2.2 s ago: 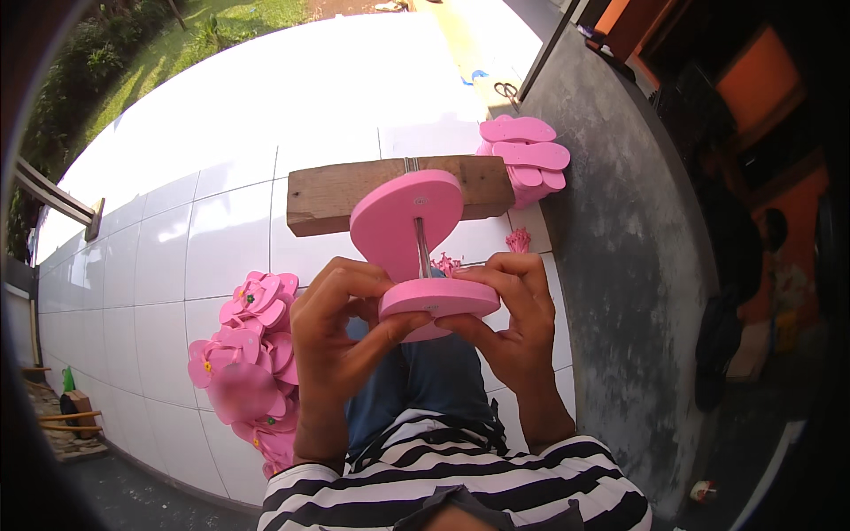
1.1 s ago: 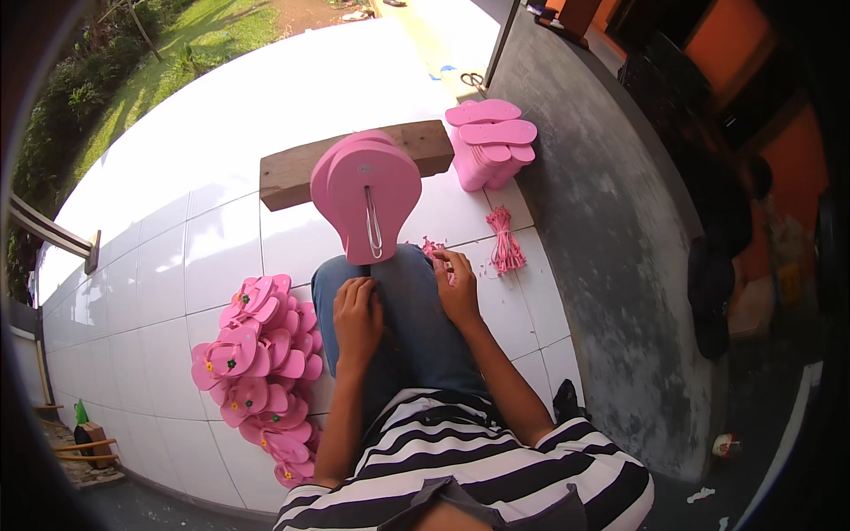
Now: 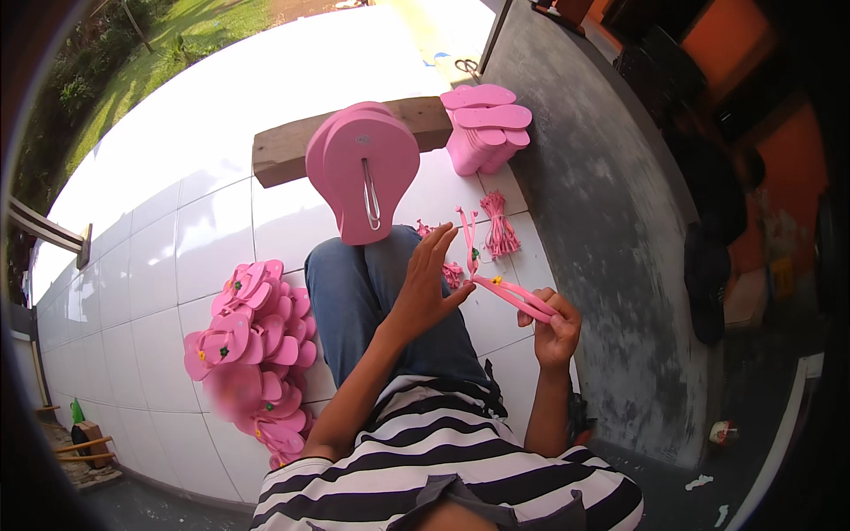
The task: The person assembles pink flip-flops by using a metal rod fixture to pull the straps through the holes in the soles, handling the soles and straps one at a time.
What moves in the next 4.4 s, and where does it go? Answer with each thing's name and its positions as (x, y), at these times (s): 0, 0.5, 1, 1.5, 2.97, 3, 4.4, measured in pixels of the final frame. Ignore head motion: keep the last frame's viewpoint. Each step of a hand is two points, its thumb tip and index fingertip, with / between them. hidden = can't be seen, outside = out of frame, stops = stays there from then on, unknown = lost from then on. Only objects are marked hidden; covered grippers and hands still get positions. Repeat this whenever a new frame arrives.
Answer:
pink strap with green flower: (471, 250) (467, 321) (413, 307) (417, 321) (412, 311) (410, 304) (392, 240)
pink strap with yellow flower: (515, 296) (533, 283) (429, 310) hidden (389, 374) stops
left hand: (472, 281)/(464, 240) (489, 315)/(492, 294) (406, 311)/(411, 330) (397, 336)/(390, 328) (396, 306)/(388, 289) (394, 317)/(383, 300) (316, 157)/(303, 125)
right hand: (553, 316)/(535, 320) (597, 317)/(576, 316) (421, 326)/(416, 275) (416, 331)/(415, 320) (412, 306)/(400, 293) (414, 306)/(402, 293) (398, 237)/(389, 234)

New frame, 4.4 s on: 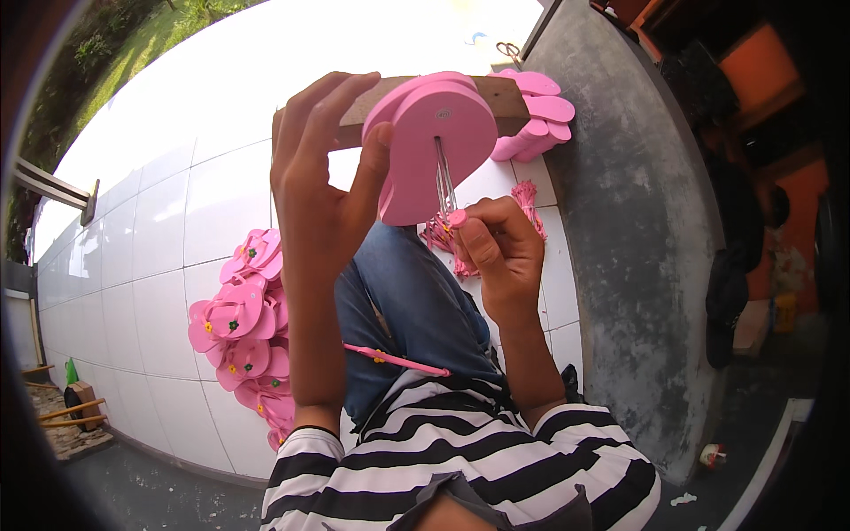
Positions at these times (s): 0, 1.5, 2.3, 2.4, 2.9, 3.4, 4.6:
pink flip-flop sole: (434, 146) (442, 182) (449, 202) (451, 213) (459, 236) (482, 358) (462, 266)
pink strap with green flower: (456, 232) (454, 222) (456, 273) (472, 292) (489, 347) (504, 397) hidden
left hand: (379, 125)/(369, 85) (417, 171)/(413, 140) (456, 165)/(462, 158) (454, 174)/(460, 167) (492, 236)/(484, 207) (477, 339)/(468, 318) (438, 282)/(431, 251)
right hand: (463, 230)/(451, 224) (462, 186)/(454, 148) (440, 194)/(432, 141) (443, 207)/(433, 156) (443, 244)/(438, 189) (502, 334)/(511, 295) (453, 279)/(470, 249)

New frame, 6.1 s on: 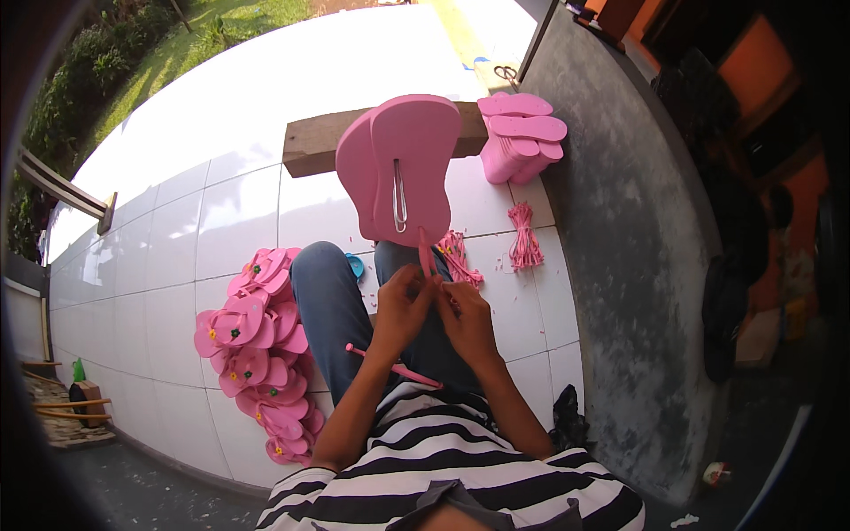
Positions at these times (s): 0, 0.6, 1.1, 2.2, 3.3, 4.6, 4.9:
pink strap with yellow flower: (398, 369) (398, 369) (419, 365) (420, 373) (426, 350) stops
left hand: (436, 280)/(427, 279) (354, 272)/(349, 282) (412, 375)/(410, 368) (408, 368)/(403, 358) (420, 343)/(414, 327) stops
right hand: (437, 294)/(438, 288) (363, 314)/(359, 320) (362, 290)/(357, 268) (355, 286)/(353, 274) (431, 246)/(414, 204) (427, 230)/(409, 195) (418, 253)/(409, 218)

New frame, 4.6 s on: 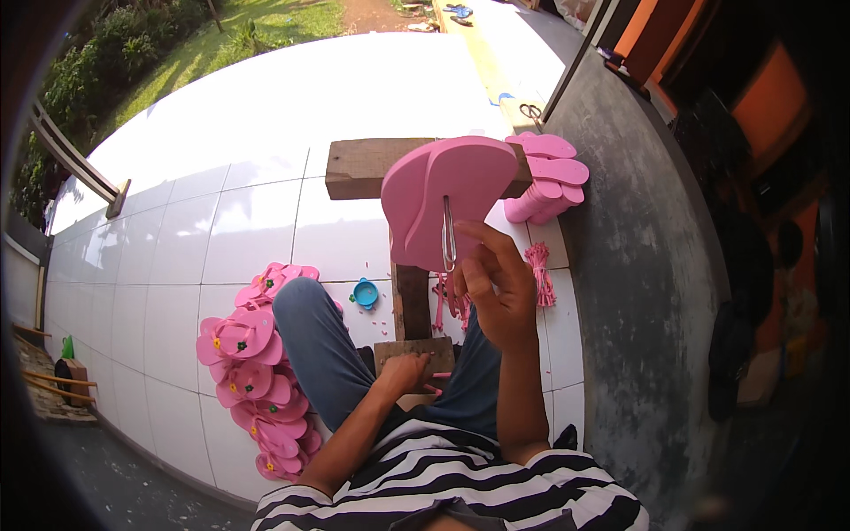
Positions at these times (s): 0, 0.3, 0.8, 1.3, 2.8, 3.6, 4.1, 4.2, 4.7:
pink strap with green flower: (442, 297) (442, 297) (442, 297) (442, 297) (446, 315) (446, 304) (459, 327) (451, 330) (453, 304)
left hand: (431, 377)/(425, 359) (433, 378)/(426, 360) (431, 377)/(426, 362) (431, 385)/(422, 375) (445, 318)/(449, 328) (437, 308)/(443, 328) (451, 318)/(449, 340) (444, 316)/(444, 338) (416, 165)/(409, 148)
right hand: (466, 268)/(453, 233) (456, 291)/(450, 255) (529, 286)/(509, 255) (421, 308)/(423, 289) (543, 289)/(542, 283) (467, 264)/(461, 265) (476, 308)/(455, 282) (470, 306)/(457, 287) (458, 274)/(465, 259)

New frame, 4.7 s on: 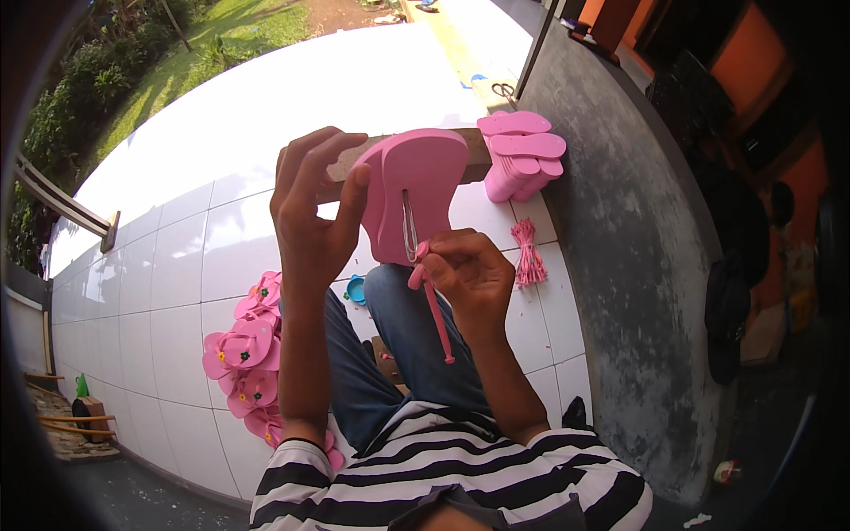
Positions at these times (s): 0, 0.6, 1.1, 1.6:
pink strap with green flower: (429, 292) (408, 269) (424, 294) (421, 276)
left hand: (368, 166)/(360, 150) (392, 176)/(388, 148) (405, 176)/(389, 150) (403, 179)/(388, 153)
right hand: (426, 263)/(431, 248) (383, 287)/(381, 275) (419, 277)/(431, 263) (420, 269)/(428, 255)

